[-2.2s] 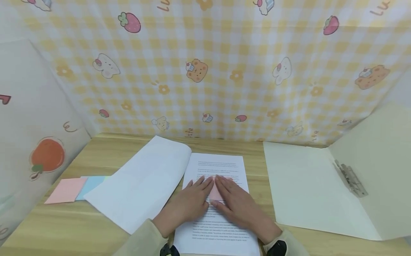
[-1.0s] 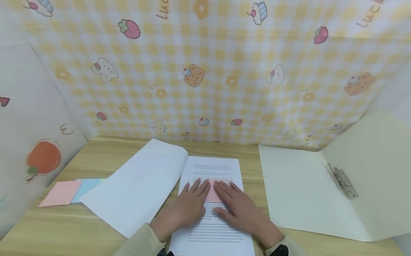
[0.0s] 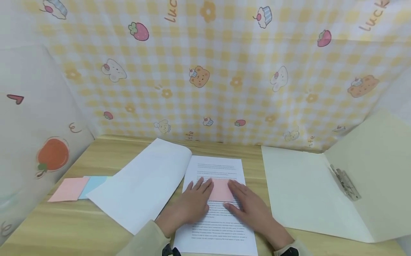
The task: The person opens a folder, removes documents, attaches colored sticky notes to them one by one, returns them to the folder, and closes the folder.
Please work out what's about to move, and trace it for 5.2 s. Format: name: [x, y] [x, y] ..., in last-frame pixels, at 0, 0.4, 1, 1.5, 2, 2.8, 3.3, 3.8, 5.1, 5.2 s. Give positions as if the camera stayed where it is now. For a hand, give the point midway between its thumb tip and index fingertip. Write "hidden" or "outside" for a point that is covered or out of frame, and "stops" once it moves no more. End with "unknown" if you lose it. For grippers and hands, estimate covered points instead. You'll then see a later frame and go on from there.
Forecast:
stack of printed documents: [214, 204] [214, 204] [214, 204] [202, 202] [196, 199] [191, 196] [196, 197] [205, 198] [216, 199] [216, 199]
left hand: [210, 195] [188, 189] [95, 184] [92, 194] [97, 192] [107, 180] [133, 183] [163, 187] [225, 214] [228, 215]
right hand: [225, 195] [225, 197] [225, 196] [225, 197] [225, 197] [225, 196] [225, 197] [225, 197] [242, 179] [243, 179]

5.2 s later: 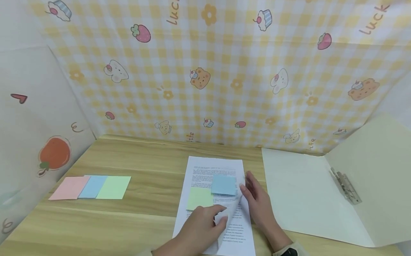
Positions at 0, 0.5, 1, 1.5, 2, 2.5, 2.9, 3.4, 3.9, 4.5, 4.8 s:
cream folder with metal clip: [336, 191] [336, 191] [336, 191] [336, 191] [336, 191] [336, 191] [336, 191] [335, 190] [336, 190] [331, 191] [327, 190]
left hand: [227, 216] [221, 204] [185, 176] [181, 176] [186, 182] [186, 187] stops
right hand: [242, 180] [237, 184] [238, 186] [236, 188] [235, 189] [243, 190] [278, 191] [302, 192] [306, 196] [300, 197] [296, 199]

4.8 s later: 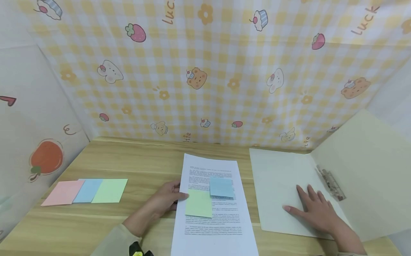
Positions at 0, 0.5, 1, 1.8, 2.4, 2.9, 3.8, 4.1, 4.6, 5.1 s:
stack of printed documents: [213, 203] [205, 199] [197, 195] [197, 198] [199, 198] [193, 189] [202, 191] [215, 195] [226, 200] [242, 198]
cream folder with metal clip: [323, 187] [316, 189] [308, 189] [303, 187] [304, 187] [306, 187] [302, 189] [302, 189] [317, 188] [317, 188]
left hand: [186, 189] [181, 183] [175, 176] [178, 179] [181, 185] [174, 176] [182, 177] [194, 182] [204, 187] [203, 183]
right hand: [293, 197] [285, 201] [277, 201] [265, 199] [265, 200] [264, 201] [260, 198] [257, 194] [256, 195] [268, 190]

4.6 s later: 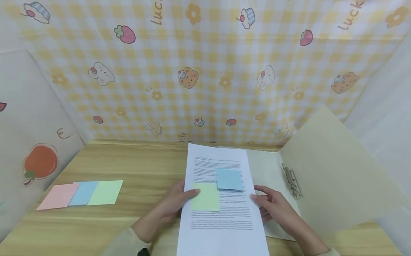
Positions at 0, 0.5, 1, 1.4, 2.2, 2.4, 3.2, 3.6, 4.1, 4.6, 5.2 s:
stack of printed documents: [220, 198] [236, 195] [251, 185] [255, 184] [259, 182] [260, 182] [269, 180] [272, 179] [270, 181] [266, 185] [266, 186]
cream folder with metal clip: [289, 185] [289, 185] [289, 185] [289, 185] [306, 171] [306, 171] [310, 168] [312, 169] [308, 174] [220, 204] [218, 204]
left hand: [198, 185] [197, 182] [202, 184] [211, 186] [216, 178] [216, 177] [234, 213] [231, 217] [215, 220] [190, 221] [171, 223]
right hand: [250, 192] [262, 186] [279, 178] [282, 177] [286, 177] [286, 177] [296, 176] [300, 175] [296, 175] [291, 178] [291, 182]

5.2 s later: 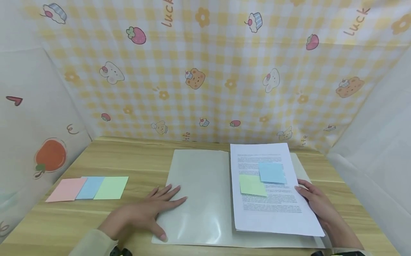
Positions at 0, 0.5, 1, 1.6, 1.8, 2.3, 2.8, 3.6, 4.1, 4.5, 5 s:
stack of printed documents: [269, 187] [274, 186] [281, 185] [282, 190] [278, 190] [270, 193] stops
cream folder with metal clip: [226, 195] [232, 194] [236, 194] [234, 193] [232, 193] [230, 191] stops
left hand: [175, 220] [173, 216] [170, 213] [165, 212] unknown
right hand: [294, 184] [300, 185] [306, 185] [308, 186] [304, 186] [293, 186] [291, 186] [266, 209] [262, 216] stops

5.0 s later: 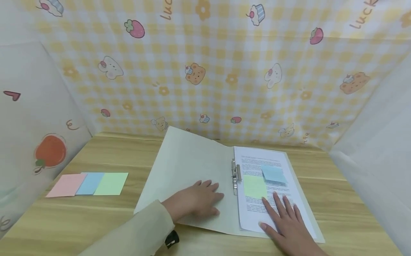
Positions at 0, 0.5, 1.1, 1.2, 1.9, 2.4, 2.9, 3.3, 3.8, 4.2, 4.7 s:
left hand: [221, 206] [224, 188] [229, 169] [230, 168] [230, 164] [229, 162] [230, 168] [230, 177] [231, 186] [230, 192] [229, 197]

